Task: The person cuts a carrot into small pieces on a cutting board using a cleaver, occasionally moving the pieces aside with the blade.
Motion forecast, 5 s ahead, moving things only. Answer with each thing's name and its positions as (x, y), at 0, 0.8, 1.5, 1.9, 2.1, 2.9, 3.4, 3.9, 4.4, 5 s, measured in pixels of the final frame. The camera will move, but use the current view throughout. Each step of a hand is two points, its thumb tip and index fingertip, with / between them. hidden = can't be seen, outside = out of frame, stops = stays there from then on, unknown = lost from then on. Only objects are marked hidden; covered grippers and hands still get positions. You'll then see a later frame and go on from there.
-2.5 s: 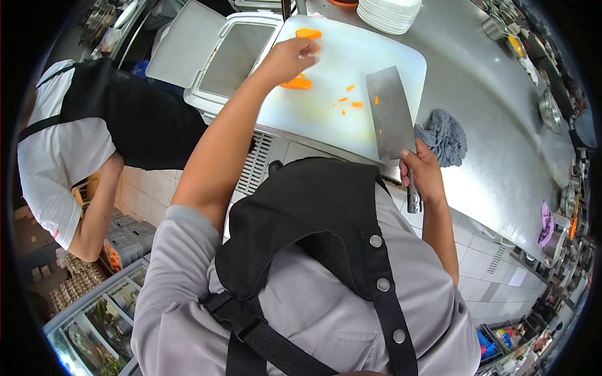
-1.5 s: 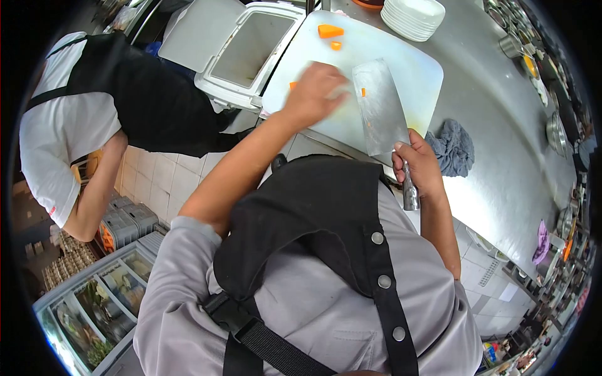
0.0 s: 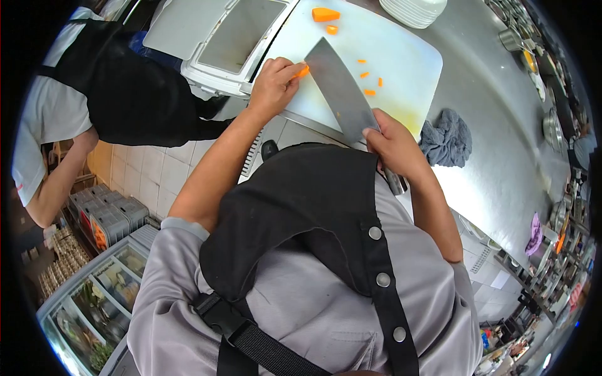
steel cleaver: (340, 91) (358, 85) (352, 87) (348, 86) (348, 87) (337, 76) (348, 86) (339, 77) (366, 83) (405, 96)
long notched carrot piece: (300, 72) (304, 66) (303, 66) (301, 68) (301, 68) (300, 68) (302, 66) (301, 68) (301, 65) (293, 57)
left hand: (296, 79)/(305, 65) (294, 75)/(300, 60) (294, 77)/(303, 60) (293, 78)/(304, 59) (293, 78)/(304, 59) (292, 77)/(305, 59) (290, 77)/(303, 60) (292, 78)/(305, 60) (294, 72)/(300, 54) (346, 76)/(349, 71)
right hand: (367, 131)/(363, 130) (380, 122)/(374, 119) (377, 126)/(370, 124) (375, 122)/(367, 117) (376, 123)/(367, 118) (365, 110)/(359, 108) (375, 119)/(368, 115) (368, 107)/(360, 102) (386, 126)/(381, 123) (419, 142)/(415, 127)

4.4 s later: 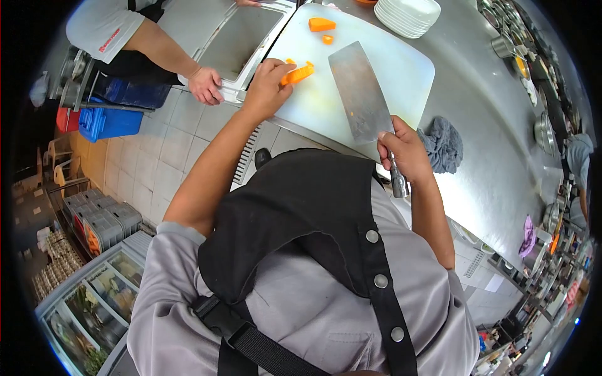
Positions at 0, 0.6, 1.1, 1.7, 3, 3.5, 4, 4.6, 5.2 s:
steel cleaver: (360, 93) (398, 105) (338, 94) (354, 112) (340, 104) (337, 102) (327, 91) (340, 101) (338, 100)
long notched carrot piece: (298, 74) (290, 67) (289, 70) (284, 82) (299, 88) stops
left hand: (290, 81)/(297, 64) (341, 86)/(344, 81) (279, 80)/(279, 67) (272, 80)/(277, 70) (290, 97)/(302, 80) stops
right hand: (380, 134)/(375, 131) (412, 149)/(407, 135) (361, 127)/(355, 122) (376, 149)/(370, 147) (365, 137)/(355, 132) (362, 135)/(355, 133) (350, 126)/(353, 130) (365, 134)/(358, 132) (364, 133)/(356, 131)

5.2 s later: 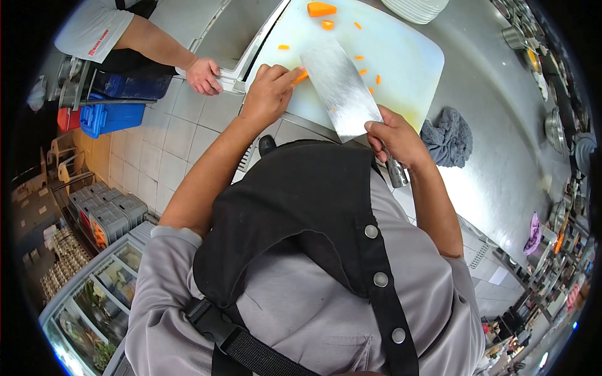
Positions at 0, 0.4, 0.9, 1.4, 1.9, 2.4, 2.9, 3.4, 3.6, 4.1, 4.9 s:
steel cleaver: (340, 90) (328, 78) (367, 88) (347, 97) (339, 89) (340, 85) (348, 96) (356, 87) (355, 90) (393, 89) (343, 96)
long notched carrot piece: (300, 77) (298, 77) (298, 84) (302, 72) (303, 72) (303, 73) (303, 73) (310, 71) (309, 70) (312, 70) (300, 76)
left hand: (288, 86)/(304, 68) (289, 86)/(304, 67) (290, 71)/(308, 57) (298, 82)/(303, 63) (299, 80)/(307, 65) (297, 80)/(305, 65) (297, 80)/(304, 65) (297, 80)/(304, 65) (300, 82)/(305, 65) (299, 62)/(300, 50) (298, 84)/(298, 69)
right hand: (367, 125)/(359, 123) (355, 112)/(351, 112) (388, 127)/(379, 117) (372, 133)/(361, 122) (365, 125)/(356, 119) (363, 121)/(356, 117) (372, 135)/(361, 126) (379, 124)/(368, 114) (377, 127)/(368, 116) (404, 133)/(398, 128) (368, 137)/(361, 132)

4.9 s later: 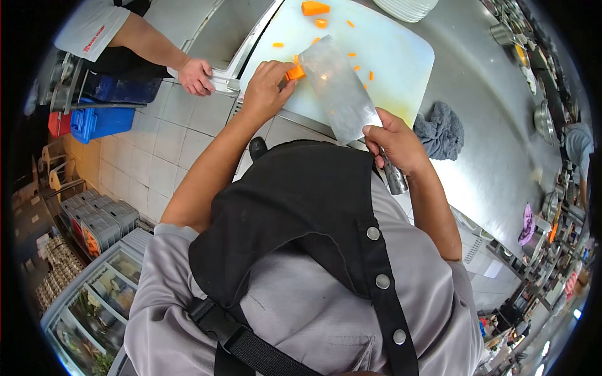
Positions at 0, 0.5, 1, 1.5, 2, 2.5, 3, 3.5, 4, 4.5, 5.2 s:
steel cleaver: (340, 90) (333, 88) (326, 82) (319, 89) (367, 78) (400, 87) (362, 91) (338, 89) (335, 90) (332, 80) (328, 65)
left hand: (294, 80)/(294, 66) (294, 81)/(297, 68) (293, 80)/(296, 69) (298, 79)/(290, 71) (297, 73)/(288, 60) (319, 14)/(306, 17) (291, 67)/(290, 55) (293, 75)/(298, 57) (293, 76)/(302, 61) (293, 76)/(302, 64) (291, 72)/(291, 60)
right hand: (365, 130)/(357, 126) (360, 129)/(353, 122) (353, 123)/(358, 128) (356, 148)/(361, 138) (384, 127)/(377, 118) (407, 128)/(403, 123) (382, 129)/(373, 116) (364, 122)/(354, 114) (360, 120)/(349, 110) (353, 112)/(345, 108) (356, 102)/(355, 103)

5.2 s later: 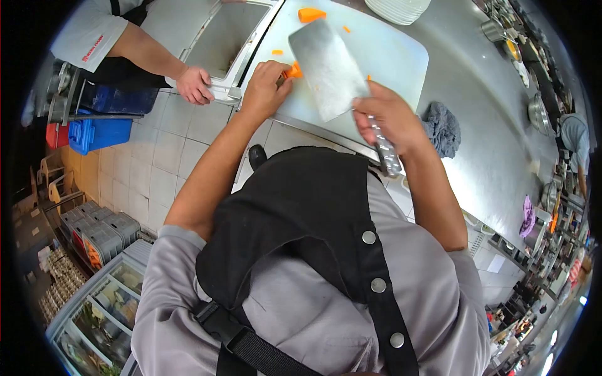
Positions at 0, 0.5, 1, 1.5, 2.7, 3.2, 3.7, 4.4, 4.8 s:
steel cleaver: (328, 70) (376, 98) (337, 99) (333, 88) (398, 108) (397, 111) stops
long notched carrot piece: (293, 71) (299, 67) (293, 77) (295, 75) (295, 68) (280, 72) (281, 72) (276, 66) (265, 68)
left hand: (290, 79)/(291, 66) (287, 72)/(285, 64) (293, 83)/(290, 71) (292, 83)/(290, 73) (287, 80)/(284, 63) (269, 75)/(269, 59) (264, 72)/(263, 56) (274, 75)/(271, 61) (262, 76)/(261, 62)
right hand: (357, 106)/(356, 107) (394, 141)/(385, 129) (367, 139)/(363, 138) (366, 127)/(371, 125) (411, 144)/(406, 135) (407, 145)/(404, 138) stops

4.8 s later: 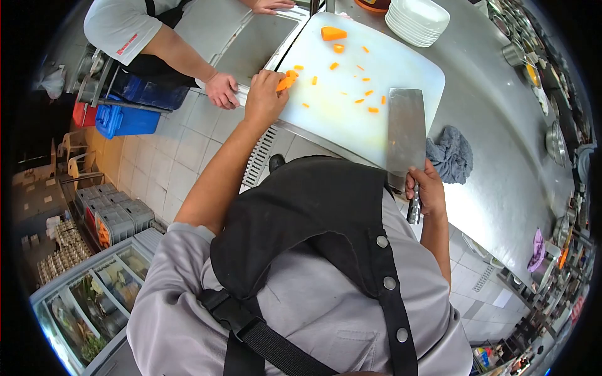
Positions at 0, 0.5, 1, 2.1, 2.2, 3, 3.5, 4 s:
steel cleaver: (406, 134) (406, 133) (406, 131) (331, 105) (331, 105) (330, 104) (326, 101) (320, 97)
right hand: (411, 167)/(408, 160) (410, 167)/(408, 162) (412, 164)/(409, 159) (350, 138)/(345, 131) (350, 137)/(344, 130) (351, 135)/(347, 131) (346, 131)/(342, 126) (337, 126)/(336, 121)

